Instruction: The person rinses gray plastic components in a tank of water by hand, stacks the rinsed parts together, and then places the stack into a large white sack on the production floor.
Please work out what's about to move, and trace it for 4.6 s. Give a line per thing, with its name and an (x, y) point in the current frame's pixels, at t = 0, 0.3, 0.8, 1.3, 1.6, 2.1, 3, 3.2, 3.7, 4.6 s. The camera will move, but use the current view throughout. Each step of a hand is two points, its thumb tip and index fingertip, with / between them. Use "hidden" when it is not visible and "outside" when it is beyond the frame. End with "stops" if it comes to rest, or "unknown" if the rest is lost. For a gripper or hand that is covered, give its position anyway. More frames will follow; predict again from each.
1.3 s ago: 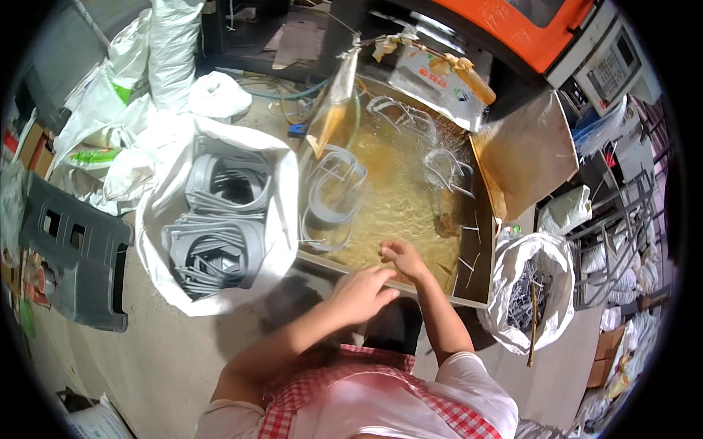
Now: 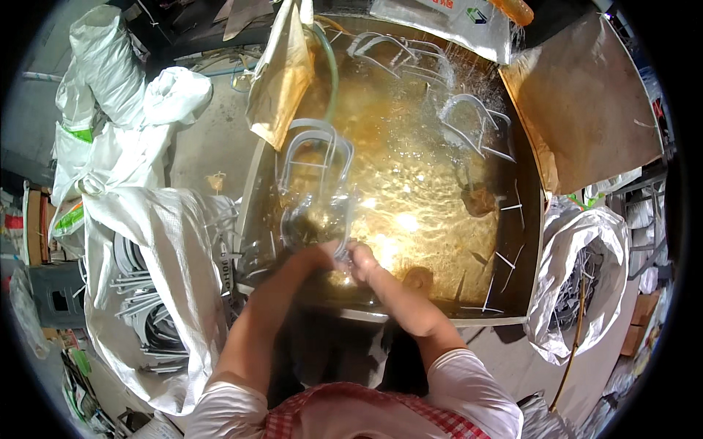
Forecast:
stack of gray plastic handles: (319, 225) (320, 238) (319, 239) (317, 235) (322, 228) (334, 225) stops
gray plastic handle pair on runner: (475, 124) (475, 124) (475, 124) (475, 124) (475, 124) (477, 157) (477, 172) stops
gray plastic handle pair on runner: hidden hidden (463, 105) (463, 105) (463, 105) (463, 105) (463, 105) (455, 116) (460, 126) (472, 132)
left hand: (344, 272)/(348, 241) (335, 281)/(337, 255) (331, 284)/(325, 268) (331, 285)/(325, 266) (340, 276)/(332, 253) (359, 277)/(342, 266) (357, 286)/(347, 266) (355, 286)/(346, 265) (354, 285)/(345, 261) (352, 286)/(341, 269)
right hand: (347, 242)/(339, 242) (356, 232)/(350, 237) (352, 183)/(361, 182) (410, 178)/(423, 164) (443, 156)/(457, 139) (438, 192)/(453, 185) (441, 120)/(438, 121) (432, 120)/(430, 123) (439, 129)/(440, 129) (471, 143)/(470, 145)

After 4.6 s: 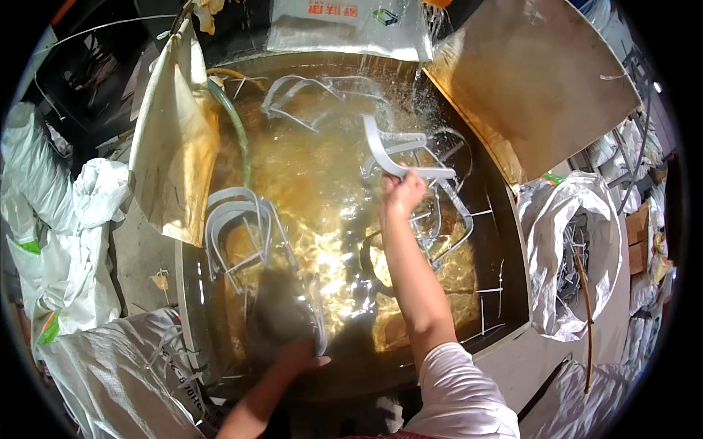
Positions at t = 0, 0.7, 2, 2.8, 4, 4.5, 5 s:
stack of gray plastic handles: (288, 311) (295, 319) (254, 325) (273, 366) (356, 391) (352, 328) hidden
stack of gray plastic handles: (239, 227) (239, 227) (327, 203) (284, 377) (356, 398) (370, 339) hidden
gray plastic handle pair on runner: (412, 157) (337, 172) (337, 172) (337, 172) (337, 172) hidden hidden
large white sack of gray handles: (121, 379) (121, 379) (121, 379) (121, 379) (121, 379) (121, 379) (152, 403)
left hand: (331, 362)/(314, 345) (328, 361)/(314, 338) (290, 331)/(287, 319) (258, 392)/(288, 340) (311, 418)/(361, 399) outside/(193, 428) (78, 394)/(63, 380)
right hand: (414, 167)/(413, 169) (312, 201)/(322, 180) (328, 276)/(339, 253) (346, 408)/(311, 357) (345, 314)/(332, 304) (395, 324)/(359, 303) unknown

